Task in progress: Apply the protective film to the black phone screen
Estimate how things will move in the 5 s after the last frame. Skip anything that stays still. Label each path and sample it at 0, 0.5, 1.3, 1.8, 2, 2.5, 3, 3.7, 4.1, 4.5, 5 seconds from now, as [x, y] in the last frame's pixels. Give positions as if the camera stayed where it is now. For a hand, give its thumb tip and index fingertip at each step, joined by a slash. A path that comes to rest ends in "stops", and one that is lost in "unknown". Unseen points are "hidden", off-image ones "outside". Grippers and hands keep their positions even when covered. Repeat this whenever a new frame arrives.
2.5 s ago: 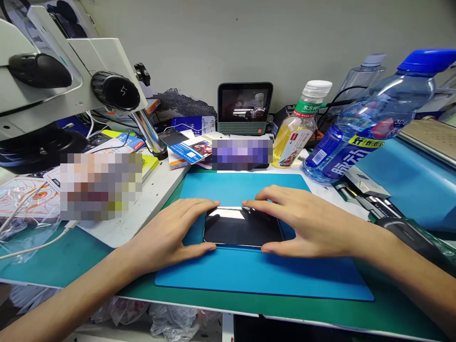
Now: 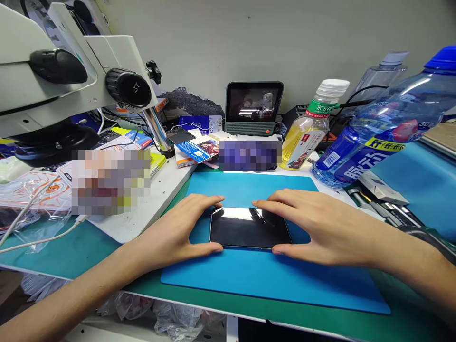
left hand: [218, 243]/[224, 198] [206, 221]/[213, 205] [203, 224]/[214, 220] [217, 245]/[214, 225] [217, 243]/[213, 226] [215, 242]/[212, 227] stops

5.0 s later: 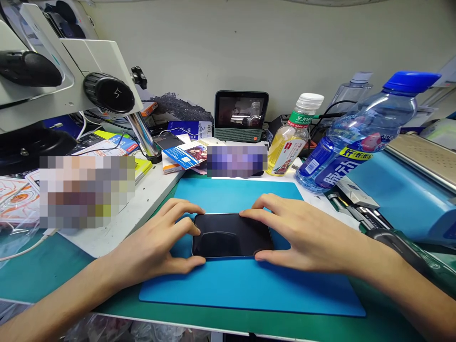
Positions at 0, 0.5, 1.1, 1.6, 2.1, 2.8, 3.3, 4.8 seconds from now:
left hand: [197, 250]/[196, 236] [199, 252]/[198, 237] [199, 253]/[198, 236] [199, 253]/[197, 236] [199, 254]/[198, 236] [199, 254]/[197, 236] [199, 253]/[197, 236] [199, 255]/[214, 229]

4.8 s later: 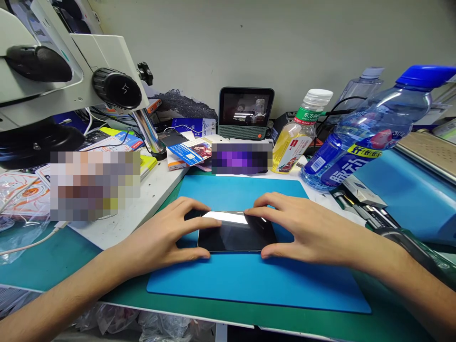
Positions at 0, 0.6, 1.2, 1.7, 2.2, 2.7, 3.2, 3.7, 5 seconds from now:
left hand: [205, 250]/[219, 225] [208, 251]/[212, 211] stops
right hand: [262, 255]/[246, 216] [260, 256]/[242, 210] [249, 300]/[222, 236] [252, 280]/[235, 237] [255, 265]/[243, 238] [258, 261]/[247, 238] [262, 241]/[252, 235] [269, 224]/[286, 247] [263, 208]/[253, 203]

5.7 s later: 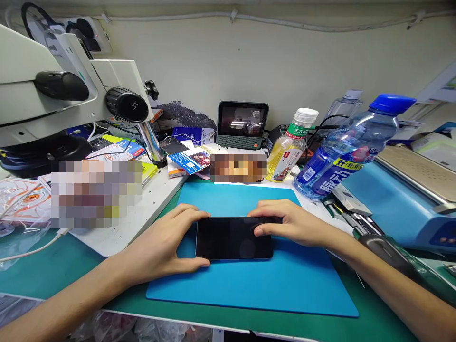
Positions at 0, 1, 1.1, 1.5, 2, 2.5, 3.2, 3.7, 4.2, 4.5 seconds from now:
right hand: [253, 232]/[247, 224] [252, 217]/[247, 226] [255, 217]/[245, 224] [254, 216]/[246, 221] [246, 218]/[249, 224] [242, 255]/[235, 216] [252, 260]/[231, 215] [254, 257]/[232, 213] [244, 258]/[231, 217] [243, 226]/[231, 218]

